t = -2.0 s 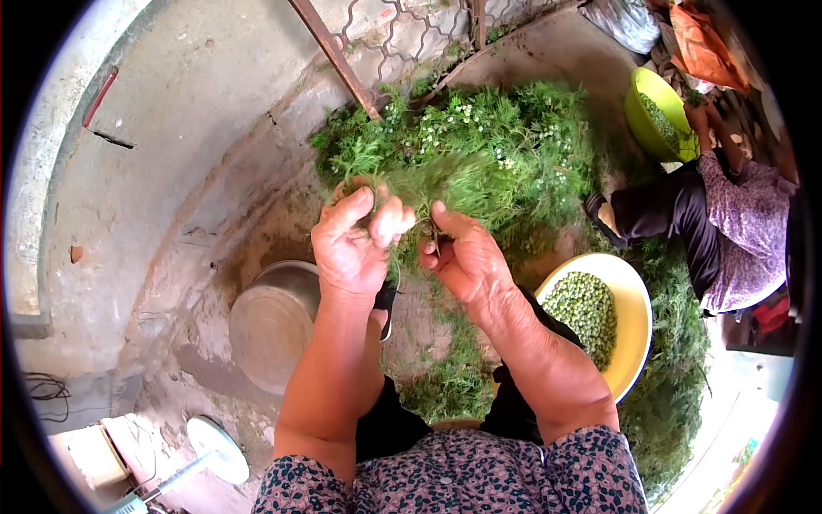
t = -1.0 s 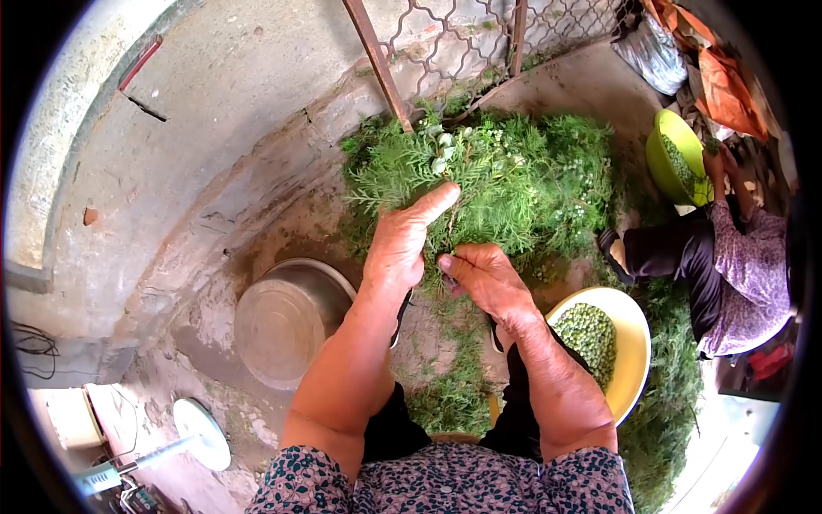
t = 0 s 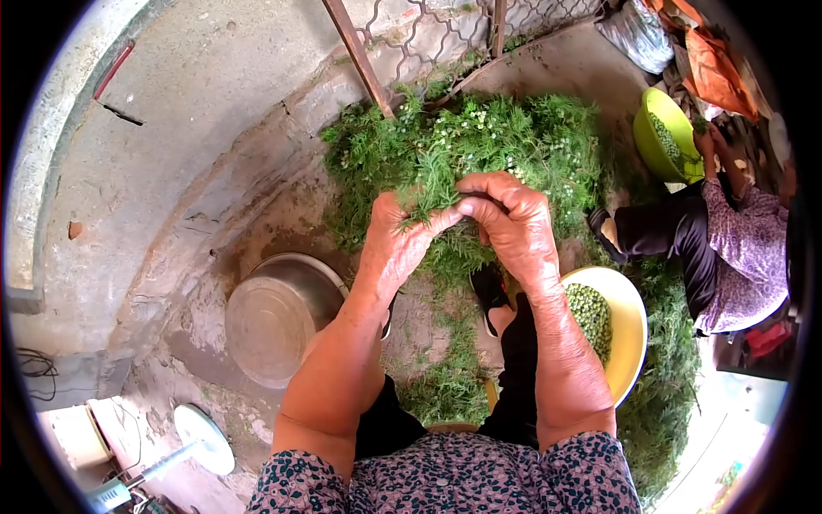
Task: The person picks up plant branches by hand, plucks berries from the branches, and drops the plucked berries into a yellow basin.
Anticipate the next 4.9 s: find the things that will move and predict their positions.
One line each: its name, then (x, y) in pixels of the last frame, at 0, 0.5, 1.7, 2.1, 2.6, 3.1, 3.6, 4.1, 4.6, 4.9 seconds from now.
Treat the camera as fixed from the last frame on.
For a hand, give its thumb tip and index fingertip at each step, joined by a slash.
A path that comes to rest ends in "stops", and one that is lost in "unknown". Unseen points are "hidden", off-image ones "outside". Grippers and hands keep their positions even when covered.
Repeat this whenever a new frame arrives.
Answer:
green cypress branch with berries: (434, 206) (436, 201) (440, 198) (443, 202) (443, 207) (449, 212) (449, 218) (449, 223) (459, 229) (458, 226)
left hand: (459, 207)/(453, 189) (454, 198)/(442, 179) (463, 192)/(454, 179) (464, 199)/(458, 190) (463, 197)/(455, 185) (465, 202)/(458, 180) (467, 204)/(462, 190) (471, 214)/(468, 196) (475, 211)/(479, 197) (470, 204)/(466, 186)
right hand: (463, 203)/(460, 184) (509, 179)/(503, 167) (508, 181)/(501, 177) (479, 203)/(480, 193) (525, 175)/(517, 167) (484, 199)/(491, 175) (505, 190)/(500, 174) (533, 181)/(523, 172) (504, 194)/(491, 190) (488, 197)/(484, 189)

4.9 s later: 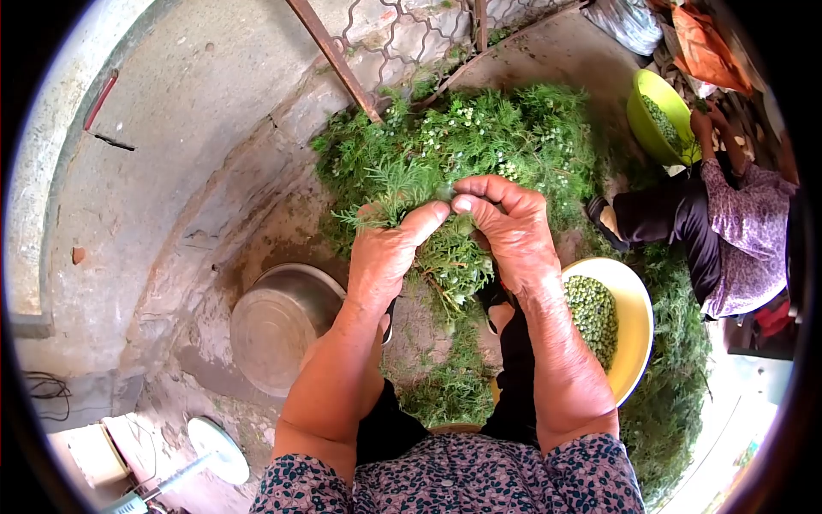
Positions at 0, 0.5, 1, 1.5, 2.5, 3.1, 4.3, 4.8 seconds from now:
green cypress branch with berries: (430, 231) (422, 234) (428, 242) (424, 231) (428, 234) (415, 213) (387, 188) (451, 170)
left hand: (440, 208)/(436, 189) (439, 214)/(433, 192) (450, 222)/(451, 201) (413, 193)/(406, 172) (440, 211)/(438, 202) (394, 178)/(398, 177) (351, 168)/(378, 164) (387, 199)/(408, 149)
right hand: (458, 200)/(454, 191) (473, 184)/(460, 182) (471, 186)/(459, 194) (476, 186)/(470, 192) (457, 196)/(452, 200) (558, 174)/(547, 177) (396, 246)/(428, 199) (458, 187)/(459, 174)

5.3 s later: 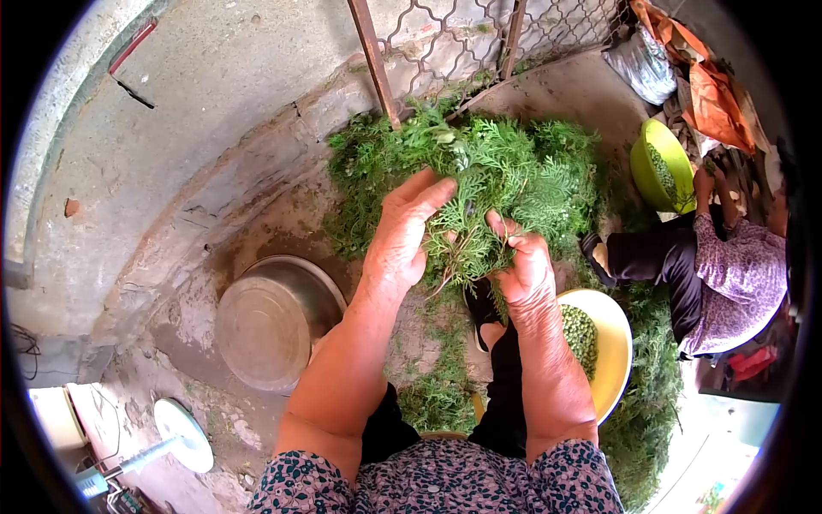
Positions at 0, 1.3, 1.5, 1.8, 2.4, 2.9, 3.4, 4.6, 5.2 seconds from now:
green cypress branch with berries: (475, 199) (433, 190) (442, 191) (449, 204) (460, 222) (466, 232) (475, 250) (462, 245) (459, 283)
left hand: (449, 180)/(459, 177) (445, 192)/(440, 184) (454, 200)/(451, 193) (469, 205)/(466, 192) (465, 201)/(465, 192) (466, 213)/(466, 199) (485, 226)/(490, 218) (475, 218)/(470, 203) (478, 255)/(476, 233)
right hand: (506, 233)/(488, 212) (465, 228)/(462, 217) (471, 207)/(476, 188) (474, 200)/(474, 191) (509, 193)/(508, 182) (515, 190)/(511, 190) (506, 199)/(490, 196) (487, 233)/(487, 206) (494, 263)/(500, 253)

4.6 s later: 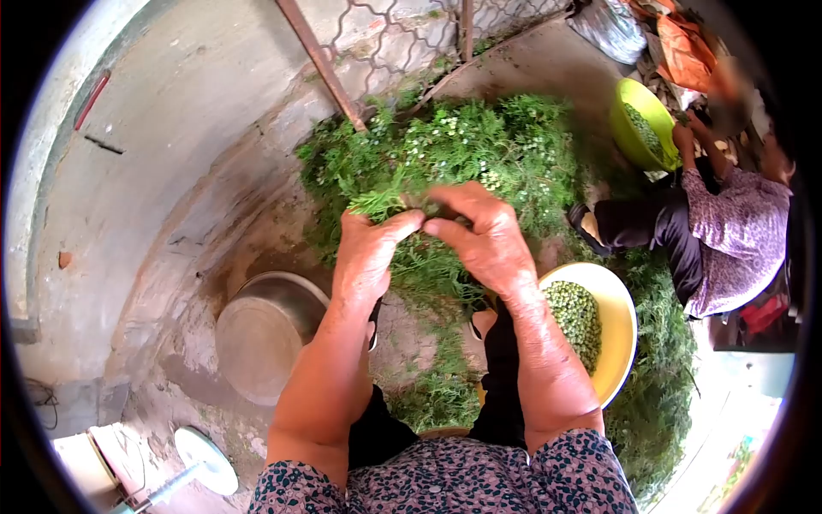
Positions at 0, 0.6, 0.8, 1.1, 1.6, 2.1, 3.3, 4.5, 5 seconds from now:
green cypress branch with berries: (411, 244) (413, 283) (429, 325) (436, 402) (444, 479) (471, 486) (493, 454) stops
left hand: (420, 213)/(413, 198) (428, 253)/(423, 229) (439, 295)/(437, 269) (421, 385)/(413, 361) (427, 464)/(430, 449) (475, 473)/(469, 458) (498, 429)/(495, 421) (501, 446)/(495, 437) (506, 446)/(501, 437)
right hand: (434, 227)/(431, 199) (444, 259)/(448, 248) (456, 300)/(462, 288) (499, 385)/(497, 380) (638, 396)/(646, 378) (520, 468)/(519, 448) (614, 392)/(628, 375) (560, 434)/(551, 416) (531, 433)/(524, 427)

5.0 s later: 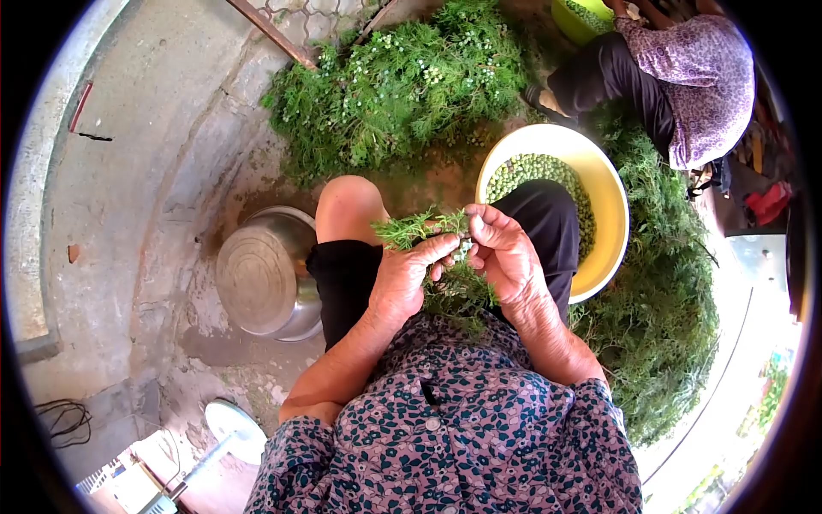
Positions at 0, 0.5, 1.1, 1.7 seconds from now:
green cypress branch with berries: (443, 261) (441, 259) (433, 258) (429, 247)
left hand: (451, 237)/(446, 232) (448, 235)/(440, 232) (441, 228)/(437, 226) (439, 215)/(434, 219)
right hand: (474, 215)/(467, 214) (475, 225)/(461, 219) (460, 235)/(457, 223) (447, 243)/(454, 225)

